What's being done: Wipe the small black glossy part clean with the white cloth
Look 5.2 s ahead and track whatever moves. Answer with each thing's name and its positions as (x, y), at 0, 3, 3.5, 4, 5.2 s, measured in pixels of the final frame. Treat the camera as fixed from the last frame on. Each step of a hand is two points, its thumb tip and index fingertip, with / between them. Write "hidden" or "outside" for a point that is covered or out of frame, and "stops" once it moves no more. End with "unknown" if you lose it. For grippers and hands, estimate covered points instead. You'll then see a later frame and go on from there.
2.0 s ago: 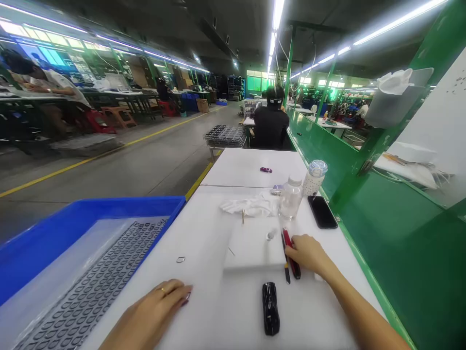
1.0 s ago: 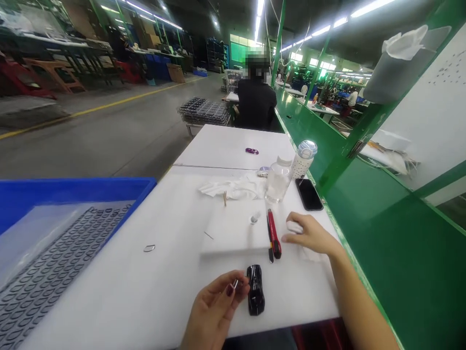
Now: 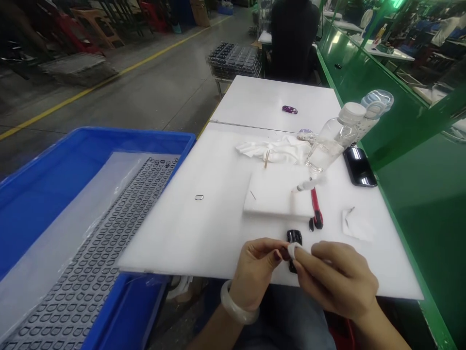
small white wiping cloth: (293, 250) hidden hidden outside (413, 132)
clear plastic bottle with white cap: (333, 139) (333, 139) (333, 139) (333, 139) (357, 146)
small window trim frame: (281, 251) (191, 196) stops
left hand: (286, 251)/(285, 247) (128, 237)/(123, 241) (175, 221)/(191, 221) (190, 218)/(198, 220) unknown

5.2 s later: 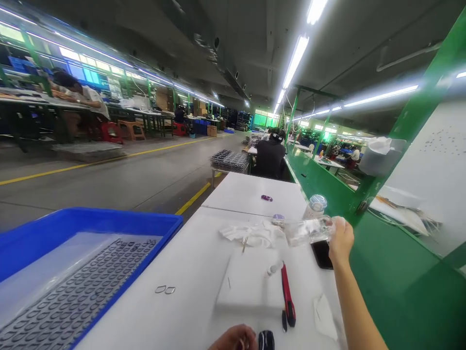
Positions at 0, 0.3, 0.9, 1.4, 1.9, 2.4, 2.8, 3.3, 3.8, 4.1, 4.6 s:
black glossy toy car body: (267, 341) (267, 341) (267, 341) (267, 341) (267, 341) (267, 341) outside outside outside stops
small white wiping cloth: (339, 223) (313, 211) (320, 321) (266, 336) outside outside outside outside outside stops
clear plastic bottle with white cap: (312, 230) (302, 234) stops
right hand: (336, 218)/(335, 219) (309, 208)/(312, 209) (307, 317)/(314, 343) (275, 341)/(264, 334) outside outside outside outside outside outside outside

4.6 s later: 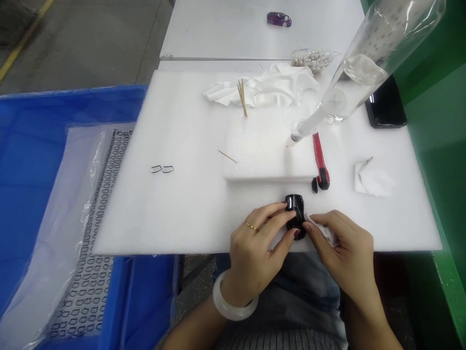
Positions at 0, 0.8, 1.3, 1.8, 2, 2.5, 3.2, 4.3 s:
black glossy toy car body: (296, 216) (295, 216) (294, 216) (294, 216) (294, 216) (302, 214) (302, 217) (304, 222)
small white wiping cloth: (322, 230) (322, 231) (322, 231) (323, 231) (322, 230) (354, 228) (326, 197) (366, 188)
left hand: (293, 225)/(294, 214) (293, 225)/(291, 206) (293, 223)/(293, 205) (290, 224)/(293, 204) (290, 219)/(291, 197) (300, 250)/(310, 225) (296, 222)/(299, 204) (283, 226)/(289, 203)
right hand: (307, 222)/(307, 224) (308, 225)/(306, 226) (307, 224)/(307, 225) (307, 225)/(307, 225) (308, 225)/(307, 225) (343, 225)/(342, 220) (333, 206)/(325, 196) (315, 228)/(304, 210)

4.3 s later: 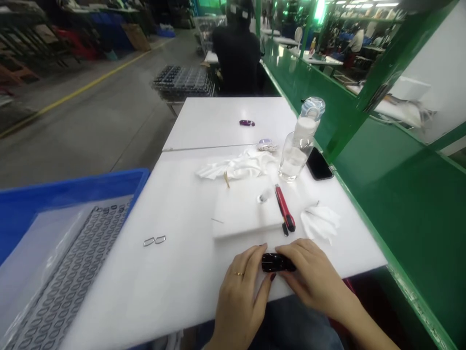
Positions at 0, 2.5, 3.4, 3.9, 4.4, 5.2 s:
black smartphone: (319, 164) (319, 164) (314, 161) (310, 166) stops
left hand: (264, 271)/(266, 248) (282, 251)/(278, 251) (287, 271)/(279, 258) stops
right hand: (288, 266)/(276, 252) (293, 181)/(293, 169) (312, 172)/(325, 154) (308, 162)/(314, 156) (313, 168)/(310, 159) (303, 165)/(310, 157)

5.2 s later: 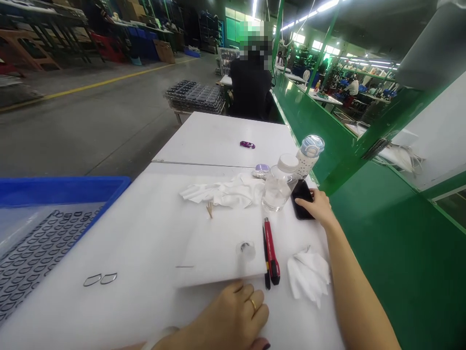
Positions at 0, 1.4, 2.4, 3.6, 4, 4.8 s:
right hand: (298, 198)/(306, 190) (299, 199)/(306, 190) (298, 199)/(306, 191) (313, 208)/(308, 193) (302, 206)/(305, 191) (310, 200)/(305, 193)

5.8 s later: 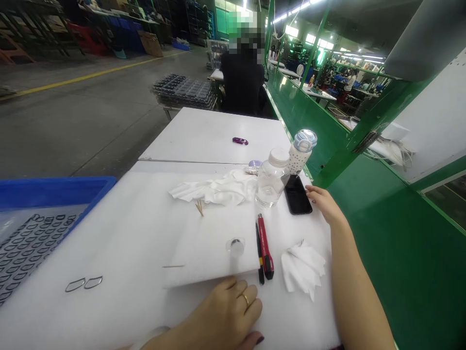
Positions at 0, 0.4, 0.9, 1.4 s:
right hand: (307, 193)/(303, 186) (290, 194)/(300, 184) (302, 194)/(302, 185) (306, 198)/(305, 185)

